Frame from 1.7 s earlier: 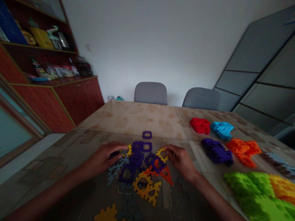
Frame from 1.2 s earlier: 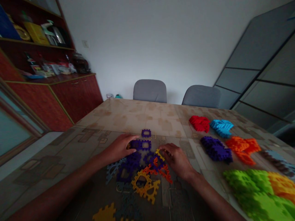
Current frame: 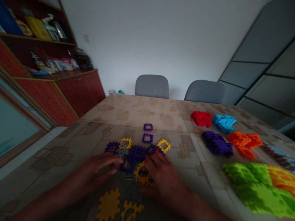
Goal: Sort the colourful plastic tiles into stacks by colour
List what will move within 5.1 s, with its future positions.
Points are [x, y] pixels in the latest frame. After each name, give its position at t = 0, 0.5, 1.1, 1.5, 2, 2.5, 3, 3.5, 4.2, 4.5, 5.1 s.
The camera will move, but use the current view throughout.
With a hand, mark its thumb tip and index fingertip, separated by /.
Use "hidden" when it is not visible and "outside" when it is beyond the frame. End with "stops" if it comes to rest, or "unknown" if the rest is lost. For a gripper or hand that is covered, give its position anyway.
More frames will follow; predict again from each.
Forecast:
yellow square frame tile: [142, 173] [154, 160] [180, 185] [179, 186] [177, 182] [181, 182] [178, 179] [178, 180] [178, 180] [178, 180] hidden
yellow square frame tile: [125, 144] [125, 144] [125, 144] [128, 141] [126, 143] [126, 140] [124, 139] [167, 163] [184, 176] [183, 177] hidden
yellow square frame tile: [164, 145] [164, 145] [164, 145] [164, 145] [164, 145] [164, 145] [164, 145] [164, 145] [164, 145] [165, 145] [181, 180]
right hand: [140, 193]/[143, 167] [159, 162]/[158, 169] [184, 178]/[182, 173] [182, 201]/[169, 170] [186, 190]/[174, 168] [184, 192]/[176, 163] [184, 191]/[172, 164] [187, 179]/[180, 156] [186, 181]/[177, 164] [184, 194]/[174, 173] [197, 167]/[190, 161]

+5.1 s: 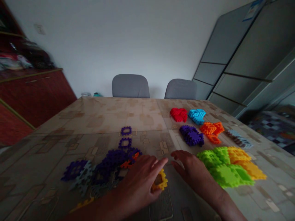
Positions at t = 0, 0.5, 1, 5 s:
yellow square frame tile: [160, 179] [158, 180] [161, 182] [238, 152]
left hand: [157, 187]/[167, 160] [112, 167]/[119, 156] [93, 179]/[100, 173] unknown
right hand: [175, 163]/[169, 158] [162, 196]/[151, 169] [167, 194]/[153, 168] [248, 150]/[239, 146]

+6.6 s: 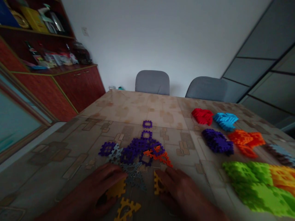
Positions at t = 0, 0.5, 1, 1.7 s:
yellow triangle tile: [158, 183] [163, 182] [172, 194] hidden
solid yellow square tile: [117, 188] [120, 181] [117, 182] [117, 187]
yellow tile with cut-out holes: [127, 210] [127, 210] [139, 218] [130, 216]
left hand: [111, 190]/[127, 177] outside/[132, 202] [130, 213]/[142, 205] [112, 184]/[122, 177]
right hand: [166, 194]/[154, 178] [169, 196]/[156, 194] [182, 196]/[166, 183] [129, 214]/[131, 196]

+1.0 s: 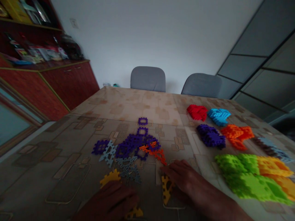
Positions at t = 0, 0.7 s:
yellow tile with cut-out holes: [134, 212] [125, 212]
left hand: [125, 209]/[137, 200] [107, 181]/[116, 174]
right hand: [176, 189]/[160, 178] [124, 209]/[126, 192]

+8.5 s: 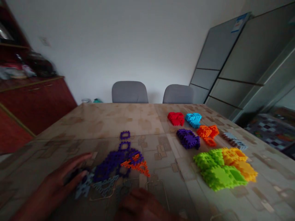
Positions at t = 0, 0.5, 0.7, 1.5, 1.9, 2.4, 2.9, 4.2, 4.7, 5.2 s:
grey triangle tile: hidden [121, 197] [122, 195] [135, 195] [143, 182] [147, 188] [149, 196] outside outside hidden
grey triangle tile: [84, 186] [83, 184] [85, 186] outside outside [118, 220] [124, 219] outside [122, 219] hidden
grey triangle tile: hidden hidden hidden hidden [86, 182] [86, 182] [86, 182] [87, 188] [87, 183] [124, 209]
right hand: outside/[124, 219] [132, 201]/[124, 208] [136, 197]/[122, 192] [143, 202]/[133, 190] [148, 188]/[137, 180] [152, 185]/[139, 184] [155, 190]/[146, 192] [126, 217]/[119, 214] [130, 215]/[125, 211] [147, 176]/[141, 176]

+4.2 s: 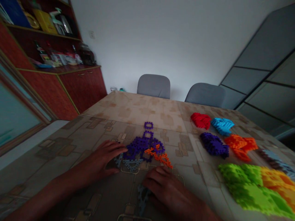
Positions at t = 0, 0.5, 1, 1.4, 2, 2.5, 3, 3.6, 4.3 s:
grey triangle tile: [119, 160] [119, 156] [149, 188] [149, 194] [149, 192] [149, 193] [148, 193] [149, 192] hidden
grey triangle tile: [133, 164] [133, 164] [133, 164] [133, 164] [133, 164] [135, 165] [133, 166] [130, 165] [149, 189]
left hand: [115, 166]/[128, 151] [116, 163]/[128, 145] [139, 207]/[151, 173] [137, 186]/[144, 172] [131, 195]/[143, 180] [125, 175]/[136, 163] [126, 166]/[137, 160] [121, 170]/[133, 156] [137, 201]/[150, 170]
right hand: [149, 195]/[143, 190] [151, 194]/[148, 190] [170, 167]/[163, 166] [160, 189]/[155, 179] [152, 196]/[151, 189] [152, 204]/[149, 186] [156, 190]/[154, 182] [160, 181]/[155, 179] [152, 193]/[153, 187]

